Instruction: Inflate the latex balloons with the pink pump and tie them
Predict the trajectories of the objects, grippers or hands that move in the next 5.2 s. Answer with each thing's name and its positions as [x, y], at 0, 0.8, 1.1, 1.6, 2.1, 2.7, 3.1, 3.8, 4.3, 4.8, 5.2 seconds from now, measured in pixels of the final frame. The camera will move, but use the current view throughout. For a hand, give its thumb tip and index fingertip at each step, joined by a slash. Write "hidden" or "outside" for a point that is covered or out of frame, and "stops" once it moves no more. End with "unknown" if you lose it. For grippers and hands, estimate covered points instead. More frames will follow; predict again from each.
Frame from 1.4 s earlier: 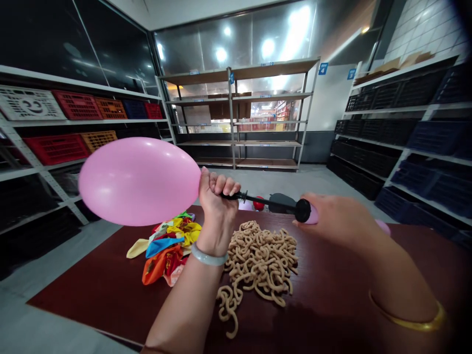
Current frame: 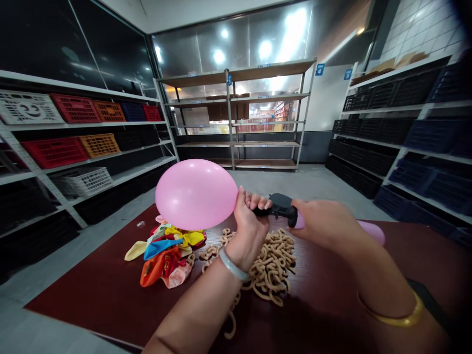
pink balloon: [196, 194] [152, 186] [188, 191] [191, 181] [208, 182] [257, 199] [292, 193] [247, 172] [220, 182] [255, 195] [253, 191]
pink hand pump with black nozzle: [298, 218] [309, 216] [290, 219] [290, 219] [318, 241] [336, 284] stops
short tan cord: hidden hidden hidden hidden hidden hidden hidden hidden [242, 215] [252, 223] [252, 224]
left hand: [243, 185]/[248, 204] [210, 170]/[211, 192] [241, 182]/[246, 203] [234, 179]/[241, 194] [243, 187]/[260, 184] [279, 234]/[276, 245] [286, 248]/[279, 254] [235, 208]/[237, 215] [220, 204]/[221, 209] [251, 218]/[250, 219] [253, 219]/[252, 223]
right hand: [290, 225]/[296, 213] [295, 224]/[305, 213] [280, 226]/[288, 212] [277, 225]/[278, 209] [305, 242]/[308, 230] [258, 245]/[256, 228] [279, 228]/[277, 224] unknown

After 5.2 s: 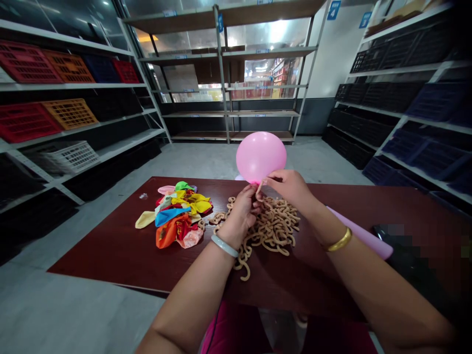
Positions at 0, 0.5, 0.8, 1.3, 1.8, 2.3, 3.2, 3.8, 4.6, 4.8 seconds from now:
pink balloon: [261, 157] [267, 162] [271, 166] [262, 155] [284, 149] [272, 161] [268, 163] [273, 155] stops
short tan cord: [260, 190] [271, 181] [267, 183] [256, 188] [258, 186] [262, 191] [273, 202] stops
left hand: [261, 185]/[259, 189] [270, 188]/[267, 194] [274, 192]/[267, 195] [259, 183]/[252, 188] [264, 187]/[259, 189] [261, 183]/[263, 192] [274, 197]/[278, 200] [276, 193]/[280, 193] [275, 195]/[280, 193] [274, 196]/[279, 195]
right hand: [265, 180]/[264, 183] [281, 159]/[280, 167] [268, 156]/[268, 164] [257, 181]/[261, 194] [255, 190]/[252, 191] [269, 196]/[268, 200] [280, 192]/[281, 196] [285, 190]/[282, 189] [282, 194]/[281, 190] [279, 196]/[278, 189]

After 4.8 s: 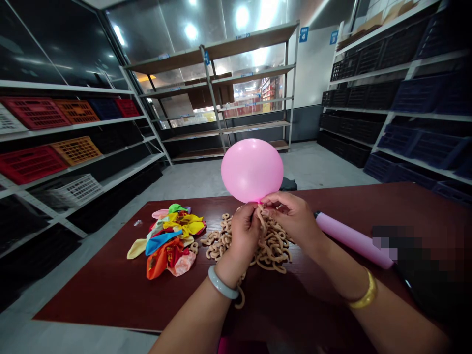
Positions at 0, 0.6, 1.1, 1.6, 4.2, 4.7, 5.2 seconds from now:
pink hand pump with black nozzle: [344, 234] [344, 234] [344, 234] [344, 234] [344, 234] [344, 234] [320, 224]
yellow balloon with cartoon print: hidden hidden hidden hidden [204, 209] [236, 201] [215, 201]
left hand: [260, 211]/[265, 209] [260, 210]/[264, 210] [262, 208]/[266, 209] [266, 208]/[268, 215] [225, 198]/[237, 202] [237, 197]/[249, 194] [217, 195]/[220, 189]
right hand: [264, 210]/[262, 203] [263, 209]/[263, 204] [270, 200]/[271, 205] [271, 200]/[270, 201] [211, 197]/[216, 196] [246, 201]/[241, 190] [310, 224]/[312, 202]

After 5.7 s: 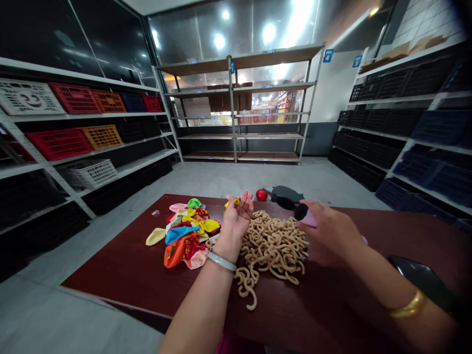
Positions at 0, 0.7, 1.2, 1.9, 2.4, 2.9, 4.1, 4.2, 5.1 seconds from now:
pink hand pump with black nozzle: [310, 217] [296, 229] [301, 229] [304, 230] [305, 230] [300, 231] [296, 237] [296, 237] [298, 234]
yellow balloon with cartoon print: [232, 203] [243, 209] [255, 209] [257, 201] [257, 207] [257, 208] [211, 194] [221, 193] [191, 200]
left hand: [230, 195]/[239, 199] [253, 199]/[258, 205] [265, 205]/[272, 209] [264, 200]/[269, 201] [275, 207]/[279, 206] [262, 201]/[270, 210] [234, 190]/[238, 199] [246, 194]/[248, 200] [217, 186]/[220, 205]
right hand: [301, 222]/[302, 202] [288, 235]/[288, 216] [288, 236]/[287, 216] [288, 237]/[283, 221] [291, 238]/[286, 221] [289, 238]/[288, 217] [289, 245]/[285, 228] [289, 245]/[285, 227] [289, 243]/[286, 223]

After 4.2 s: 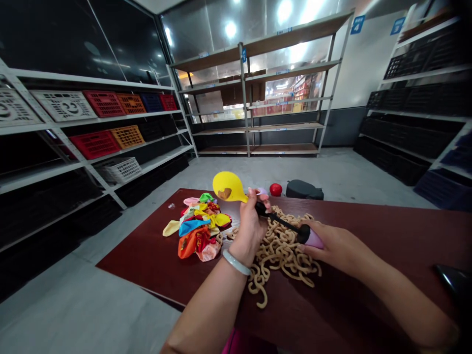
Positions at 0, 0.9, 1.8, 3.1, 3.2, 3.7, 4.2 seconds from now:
yellow balloon with cartoon print: [229, 187] [198, 194] [215, 189] [201, 190] [209, 195] [237, 198] [199, 188]
left hand: [255, 188]/[258, 194] [224, 180]/[228, 199] [242, 184]/[244, 202] [230, 182]/[234, 199] [238, 185]/[243, 202] [272, 198]/[277, 218] [230, 180]/[236, 200]
right hand: [303, 243]/[298, 224] [304, 241]/[300, 219] [299, 244]/[297, 223] [306, 238]/[308, 218] [306, 238]/[309, 219] [297, 244]/[301, 223] [310, 239]/[310, 219]

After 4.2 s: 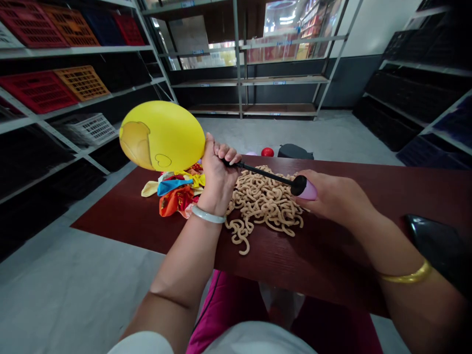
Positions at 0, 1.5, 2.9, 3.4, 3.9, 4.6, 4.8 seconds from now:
pink hand pump with black nozzle: [306, 189] [296, 194] [291, 196] [303, 191] [295, 195] [303, 192] [298, 196]
yellow balloon with cartoon print: [162, 137] [214, 150] [217, 147] [163, 142] [211, 152] [159, 126] [186, 141]
left hand: [206, 129]/[216, 154] [257, 150]/[264, 174] [257, 152]/[261, 174] [212, 136]/[218, 158] [258, 156]/[267, 176] [214, 135]/[222, 143] [233, 142]/[240, 163]
right hand: [295, 195]/[298, 176] [286, 199]/[294, 181] [284, 202]/[291, 190] [292, 196]/[299, 178] [286, 200]/[292, 183] stops

